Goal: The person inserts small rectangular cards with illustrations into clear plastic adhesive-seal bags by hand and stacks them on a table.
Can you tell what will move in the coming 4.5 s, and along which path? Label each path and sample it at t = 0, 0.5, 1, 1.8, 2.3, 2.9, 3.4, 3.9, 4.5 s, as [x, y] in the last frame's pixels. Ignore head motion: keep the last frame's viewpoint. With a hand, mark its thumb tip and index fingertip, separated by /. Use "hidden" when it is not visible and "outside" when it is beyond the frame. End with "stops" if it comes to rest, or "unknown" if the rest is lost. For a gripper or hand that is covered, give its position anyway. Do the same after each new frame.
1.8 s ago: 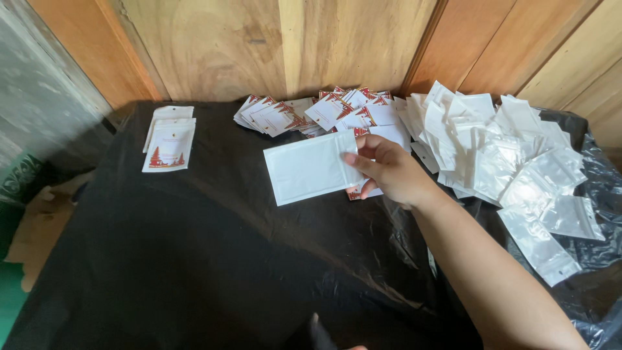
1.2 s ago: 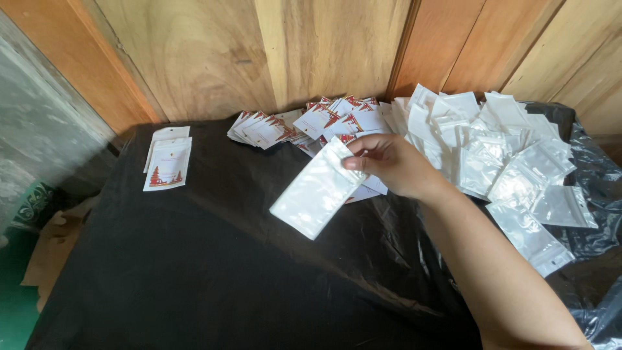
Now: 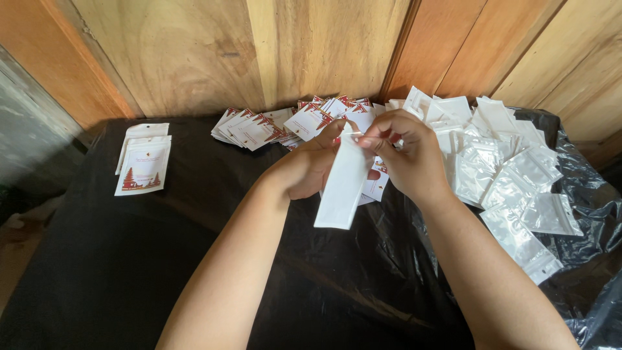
clear plastic bag with white back: [343, 179] [324, 182] [334, 183] [316, 152] [321, 159] [323, 169] [326, 175] [327, 177] [321, 175]
white card with red temple illustration: [375, 183] [375, 183] [375, 183] [365, 175] [364, 184] [374, 122] [373, 137] [380, 144] [385, 157]
left hand: [357, 142]/[366, 138] [353, 152]/[359, 155] [351, 146]/[360, 151] [313, 116]/[325, 119] [312, 119]/[344, 129] [318, 123]/[368, 153] [328, 128]/[371, 156] [334, 136]/[370, 150] [339, 137]/[370, 158]
right hand: [358, 136]/[365, 137] [356, 154]/[355, 163] [356, 156]/[357, 169] [366, 202]/[372, 161] [372, 209]/[373, 172] [388, 142]/[382, 108] [389, 150]/[376, 120] [399, 156]/[382, 132] [407, 171]/[386, 146]

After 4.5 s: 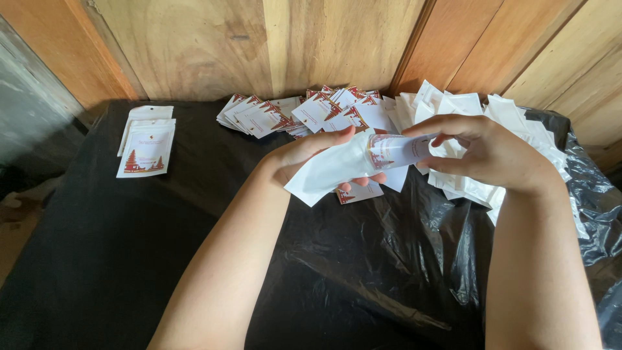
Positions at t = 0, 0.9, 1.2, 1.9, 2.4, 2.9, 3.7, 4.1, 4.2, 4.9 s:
clear plastic bag with white back: [332, 167] [331, 172] [332, 176] [345, 181] [347, 182] [356, 168] [362, 162] [358, 165] [359, 167] [361, 170]
white card with red temple illustration: [398, 151] [399, 146] [403, 153] [410, 160] [399, 160] [392, 113] [372, 134] [366, 150] [366, 154] [365, 160]
left hand: [354, 128]/[383, 152] [361, 123]/[390, 154] [369, 130]/[388, 164] [383, 137]/[398, 173] [381, 136]/[404, 167] [358, 108]/[405, 140] [359, 97]/[404, 124] [358, 96]/[403, 126] [360, 98]/[404, 127] [370, 107]/[404, 130]
right hand: [422, 166]/[402, 140] [422, 154]/[405, 128] [427, 169]/[403, 137] [436, 172]/[409, 148] [425, 167]/[397, 136] [428, 109]/[412, 84] [448, 94]/[395, 102] [448, 91]/[387, 116] [440, 97]/[387, 118] [380, 154]/[382, 125]

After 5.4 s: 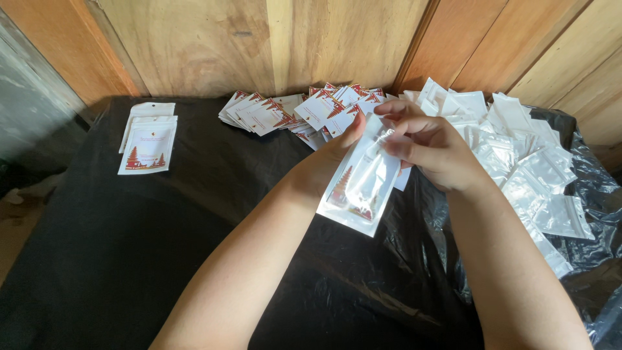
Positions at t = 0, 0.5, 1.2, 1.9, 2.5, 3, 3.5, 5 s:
clear plastic bag with white back: [363, 175] [357, 166] [375, 137] [381, 141] [381, 142] [367, 132] [187, 121] [137, 139]
white card with red temple illustration: [362, 180] [354, 175] [374, 151] [379, 155] [378, 154] [365, 143] [184, 130] hidden
left hand: [376, 105]/[414, 123] [380, 101]/[407, 124] [369, 111]/[361, 115] [371, 118]/[375, 121] [353, 113]/[367, 128] [369, 117]/[347, 109] [179, 115]/[156, 101] [163, 84]/[142, 75]
right hand: [386, 148]/[382, 144] [386, 144]/[379, 141] [394, 108]/[391, 103] [395, 116]/[384, 132] [422, 122]/[398, 128] [428, 116]/[390, 128] [431, 120]/[371, 130] [471, 171]/[472, 158]

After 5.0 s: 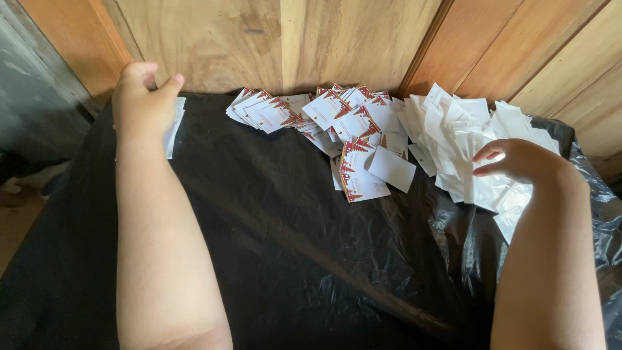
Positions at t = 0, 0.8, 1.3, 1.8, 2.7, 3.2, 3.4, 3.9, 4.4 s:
clear plastic bag with white back: [491, 183] [408, 178] [393, 183] [355, 158] [345, 165] [344, 159] [349, 166] [361, 161] [353, 158]
left hand: [178, 77]/[157, 68] [390, 155]/[392, 145] [372, 152]/[363, 134] [378, 135]/[351, 124] [386, 118]/[385, 119] [373, 127]/[383, 144] [380, 130]/[388, 144] [391, 127]/[396, 151] [385, 120]/[390, 143]
right hand: [475, 175]/[476, 163] [413, 143]/[413, 138] [392, 147]/[394, 139] [378, 140]/[373, 128] [387, 153]/[383, 151] [396, 144]/[387, 145] [396, 134]/[382, 145] [403, 126]/[392, 153] [400, 125]/[390, 121]

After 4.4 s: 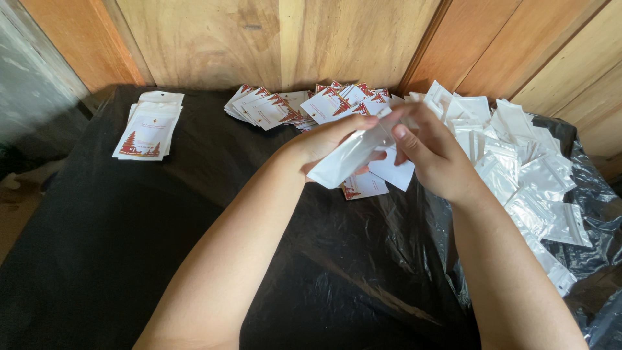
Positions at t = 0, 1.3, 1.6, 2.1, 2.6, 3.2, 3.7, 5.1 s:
clear plastic bag with white back: [348, 155] [336, 134] [340, 136] [337, 136] [336, 137] [342, 141] [336, 139] [333, 157]
white card with red temple illustration: [392, 170] [408, 143] [389, 165] [398, 124] [397, 127] [396, 136] [408, 119] [404, 135]
left hand: [382, 116]/[387, 140] [344, 93]/[368, 113] [349, 96]/[373, 117] [344, 95]/[369, 113] [342, 95]/[368, 115] [350, 101]/[374, 124] [341, 98]/[371, 118] [353, 115]/[384, 143]
right hand: [397, 122]/[387, 117] [413, 139]/[426, 117] [398, 160]/[394, 139] [408, 128]/[405, 117] [411, 129]/[400, 123] [405, 132]/[393, 132] [418, 131]/[417, 128] [422, 139]/[413, 126]

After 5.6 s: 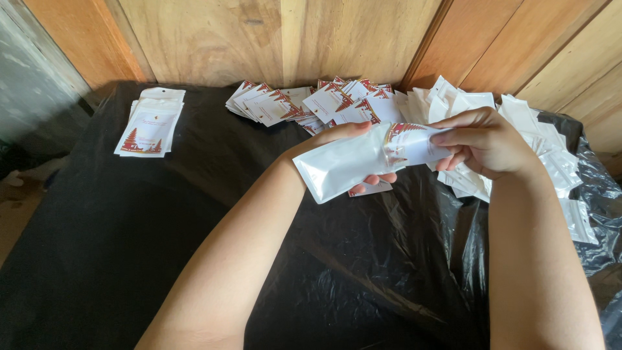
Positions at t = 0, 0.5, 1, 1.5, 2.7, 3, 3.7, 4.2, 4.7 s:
clear plastic bag with white back: [345, 163] [349, 164] [355, 170] [363, 170] [373, 151] [372, 151] [372, 155] stops
white card with red temple illustration: [417, 145] [428, 145] [428, 156] [416, 146] [382, 133] [377, 143] [368, 165] [370, 167] [375, 161]
left hand: [368, 124]/[396, 150] [375, 124]/[402, 158] [383, 130]/[406, 162] [382, 122]/[413, 161] [370, 103]/[408, 119] [369, 101]/[408, 116] [374, 109]/[404, 124] [383, 109]/[405, 124] [351, 124]/[359, 135]
right hand: [438, 140]/[426, 131] [434, 141]/[416, 132] [428, 147]/[409, 144] [420, 126]/[411, 130] [443, 96]/[407, 105] [450, 98]/[405, 113] [485, 105]/[390, 131] [415, 110]/[399, 121] [404, 115]/[376, 129]

